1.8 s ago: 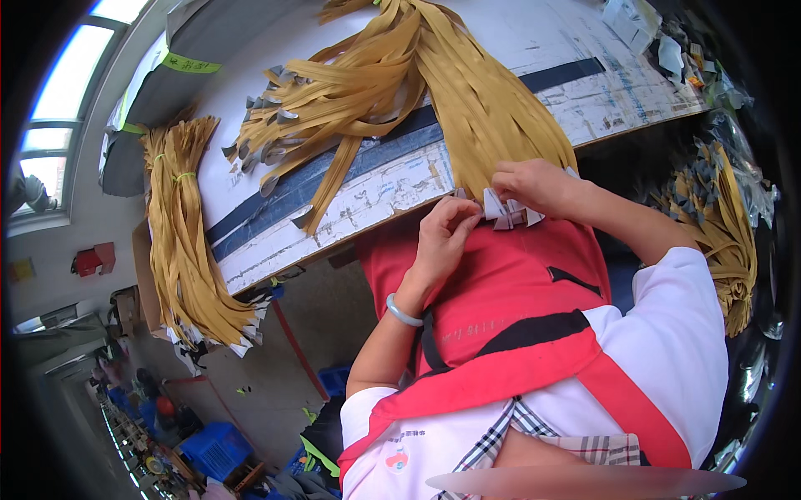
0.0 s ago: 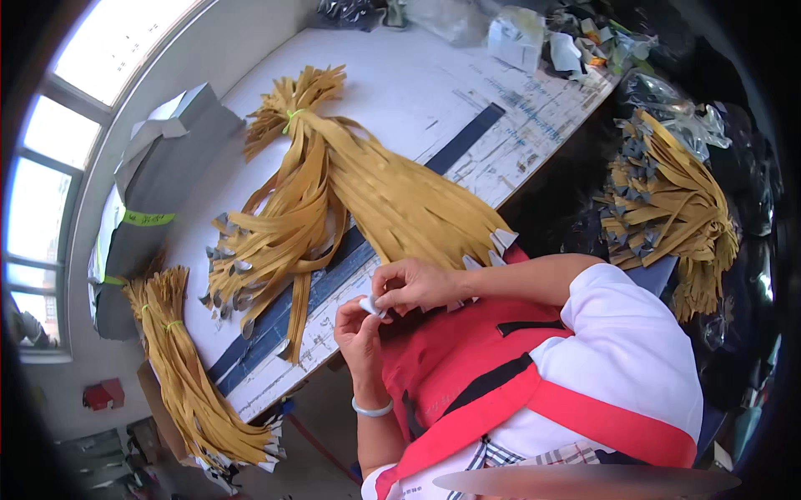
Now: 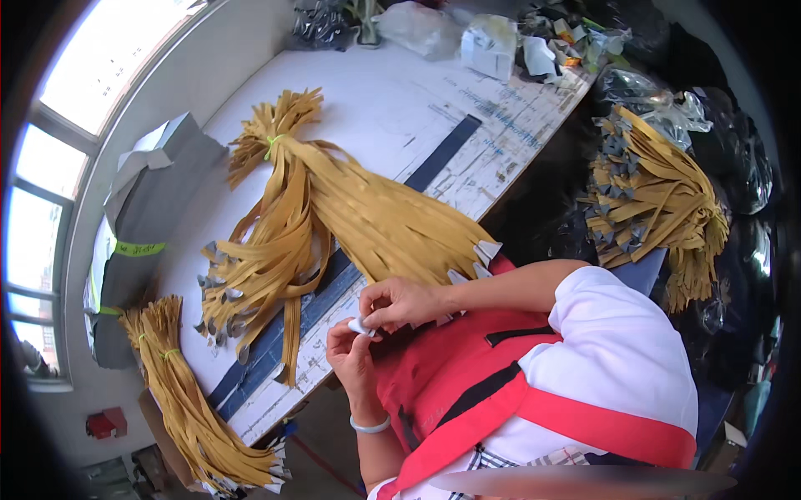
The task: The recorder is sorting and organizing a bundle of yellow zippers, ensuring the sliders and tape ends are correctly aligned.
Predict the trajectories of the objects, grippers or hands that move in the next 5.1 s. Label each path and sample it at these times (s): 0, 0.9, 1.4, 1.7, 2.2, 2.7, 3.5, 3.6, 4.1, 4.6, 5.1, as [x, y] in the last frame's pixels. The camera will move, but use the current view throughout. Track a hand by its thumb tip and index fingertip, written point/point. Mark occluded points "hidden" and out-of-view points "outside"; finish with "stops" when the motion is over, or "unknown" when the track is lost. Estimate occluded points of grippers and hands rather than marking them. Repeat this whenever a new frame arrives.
yellow zipper with grey end tab: [327, 225] [320, 209] [333, 246] hidden hidden hidden hidden hidden hidden hidden hidden
yellow zipper with grey end tab: hidden hidden hidden hidden [349, 245] [338, 246] [339, 250] [338, 251] [318, 255] hidden hidden
left hand: [367, 332]/[355, 324] [350, 326]/[344, 321] [343, 333]/[340, 338] [294, 358]/[291, 354] [403, 330]/[396, 321] [386, 329]/[380, 328] [373, 325]/[366, 321] [373, 326]/[367, 324] [320, 347]/[316, 350] [383, 337]/[381, 331] [435, 312]/[431, 297]
right hand: [369, 324]/[373, 324] [359, 316]/[361, 311] [376, 295]/[387, 299] [429, 304]/[427, 300] [403, 321]/[406, 316] [387, 329]/[391, 319] [382, 315]/[377, 311] [381, 313]/[377, 309] [383, 287]/[390, 289] [455, 286]/[463, 275] [444, 299]/[446, 292]

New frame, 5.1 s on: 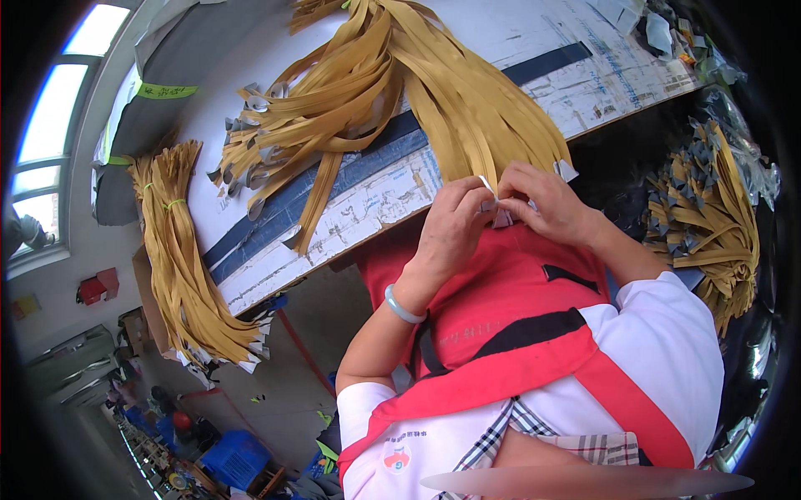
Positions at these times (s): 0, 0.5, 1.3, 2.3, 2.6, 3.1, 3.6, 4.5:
yellow zipper with grey end tab: [451, 100] [441, 100] [424, 97] [350, 91] hidden hidden hidden hidden
left hand: [489, 217]/[493, 197] [475, 228]/[474, 204] [445, 212]/[439, 205] [295, 205]/[281, 206] [365, 223]/[363, 219] [468, 238]/[472, 231] [463, 234]/[460, 226] [428, 213]/[418, 198]
right hand: [506, 205]/[511, 198] [484, 210]/[488, 202] [456, 215]/[459, 206] [470, 159]/[476, 165] [510, 205]/[514, 200] [534, 213]/[529, 209] [472, 225]/[475, 221] [451, 199]/[450, 196]

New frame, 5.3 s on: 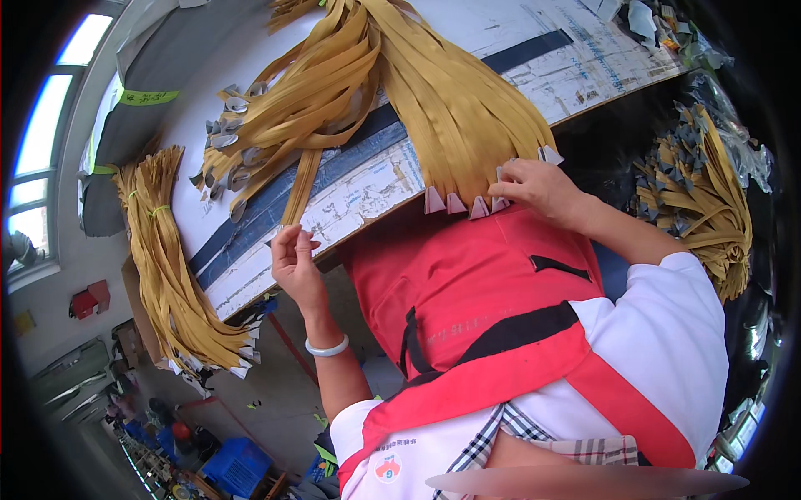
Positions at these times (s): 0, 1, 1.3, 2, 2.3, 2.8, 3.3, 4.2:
yellow zipper with grey end tab: hidden [410, 92] [408, 94] [404, 96] [405, 98] [382, 101] hidden hidden
left hand: [303, 233]/[298, 226] [448, 217]/[435, 187] [438, 209]/[426, 184] [420, 198]/[419, 192] [403, 191]/[399, 182] [344, 205]/[340, 206] [409, 217]/[409, 207] [425, 223]/[427, 216]
right hand: [512, 192]/[506, 190] [447, 188]/[450, 189] [441, 192]/[444, 192] [428, 189]/[437, 181] [434, 180]/[432, 179] [448, 156]/[458, 165] [485, 219]/[483, 213] [437, 220]/[440, 217]

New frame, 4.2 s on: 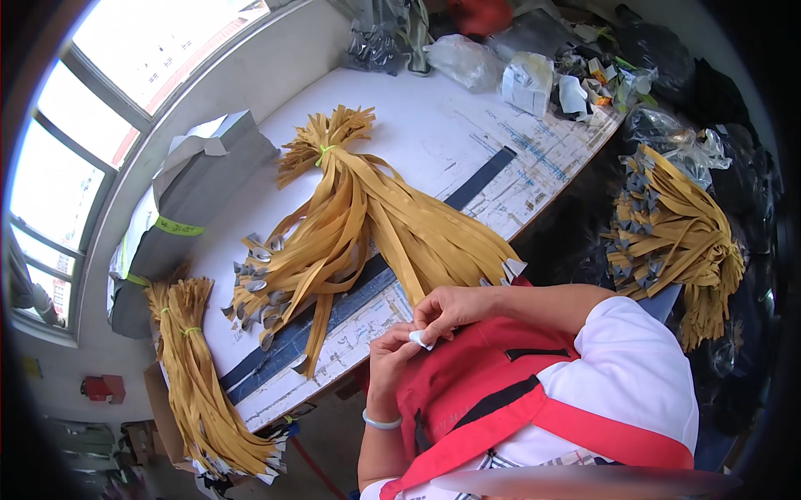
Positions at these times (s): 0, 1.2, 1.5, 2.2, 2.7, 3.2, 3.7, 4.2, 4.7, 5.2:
yellow zipper with grey end tab: [386, 237] [385, 245] [334, 255] hidden hidden hidden hidden hidden hidden hidden
yellow zipper with grey end tab: hidden hidden hidden hidden hidden hidden [396, 254] [391, 259] [392, 257] [378, 258]
left hand: [417, 343]/[418, 338] [415, 329]/[415, 330] [290, 346]/[288, 342] [447, 340]/[448, 330] [451, 346]/[451, 338] [452, 350]/[452, 344] [437, 344]/[429, 333] [419, 349]/[415, 348] [409, 335]/[407, 333] [325, 344]/[326, 344]
right hand: [423, 340]/[427, 337] [418, 315]/[424, 315] [440, 291]/[444, 289] [471, 317]/[475, 318] [479, 318]/[477, 314] [485, 312]/[484, 311] [432, 331]/[436, 330] [424, 347]/[430, 341] [420, 322]/[418, 318] [436, 265]/[444, 272]

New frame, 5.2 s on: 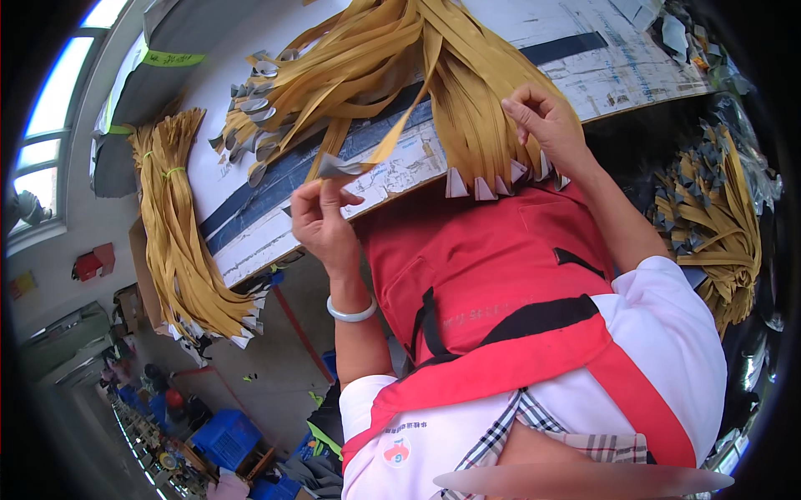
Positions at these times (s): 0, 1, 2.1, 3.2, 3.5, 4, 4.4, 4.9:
yellow zipper with grey end tab: hidden [461, 90] [458, 85] [448, 81] [445, 87] [396, 94] stops
left hand: [330, 183]/[330, 183] [495, 215]/[495, 204] [478, 199]/[472, 196] [451, 180]/[453, 169] [421, 182]/[417, 184] [394, 187]/[393, 181] [443, 195]/[437, 181] [445, 192]/[438, 176]
right hand: [500, 113]/[505, 126] [494, 183]/[503, 184] [493, 188]/[491, 186] [472, 163]/[470, 165] [477, 161]/[484, 168] [484, 193]/[482, 188] [446, 187]/[448, 186] [451, 191]/[454, 187]

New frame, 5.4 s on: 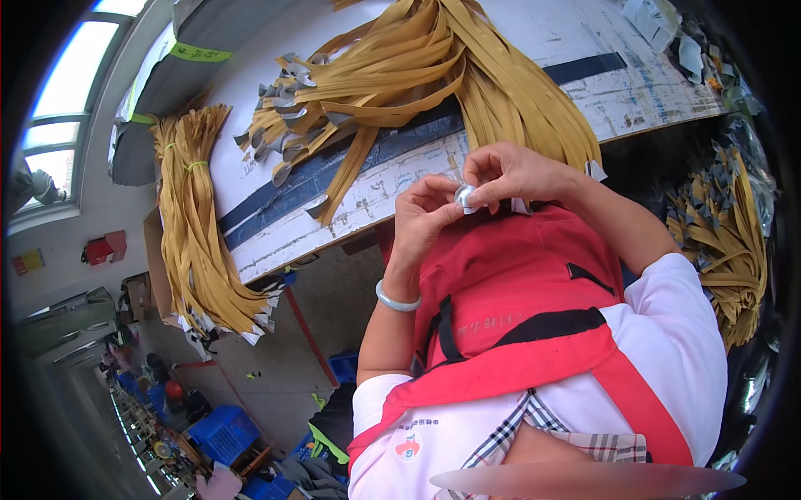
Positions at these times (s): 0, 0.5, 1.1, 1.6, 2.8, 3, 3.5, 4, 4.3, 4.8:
yellow zipper with grey end tab: hidden hidden [473, 105] [466, 102] [455, 83] [460, 86] [456, 89] [453, 90] [433, 89] hidden
left hand: [465, 207]/[456, 190] [453, 196]/[455, 189] [333, 199]/[332, 195] [493, 202]/[493, 187] [462, 168]/[459, 166] [465, 177]/[462, 178] [444, 170]/[447, 147] [454, 171]/[455, 172] [366, 175]/[361, 176] [496, 219]/[506, 203]
right hand: [471, 202]/[477, 195] [467, 175]/[467, 180] [500, 192]/[511, 189] [504, 202]/[507, 194] [475, 174]/[475, 169] [475, 180]/[481, 179] [474, 172]/[475, 167] [472, 168]/[475, 170] [500, 177]/[504, 188] [517, 219]/[519, 212]

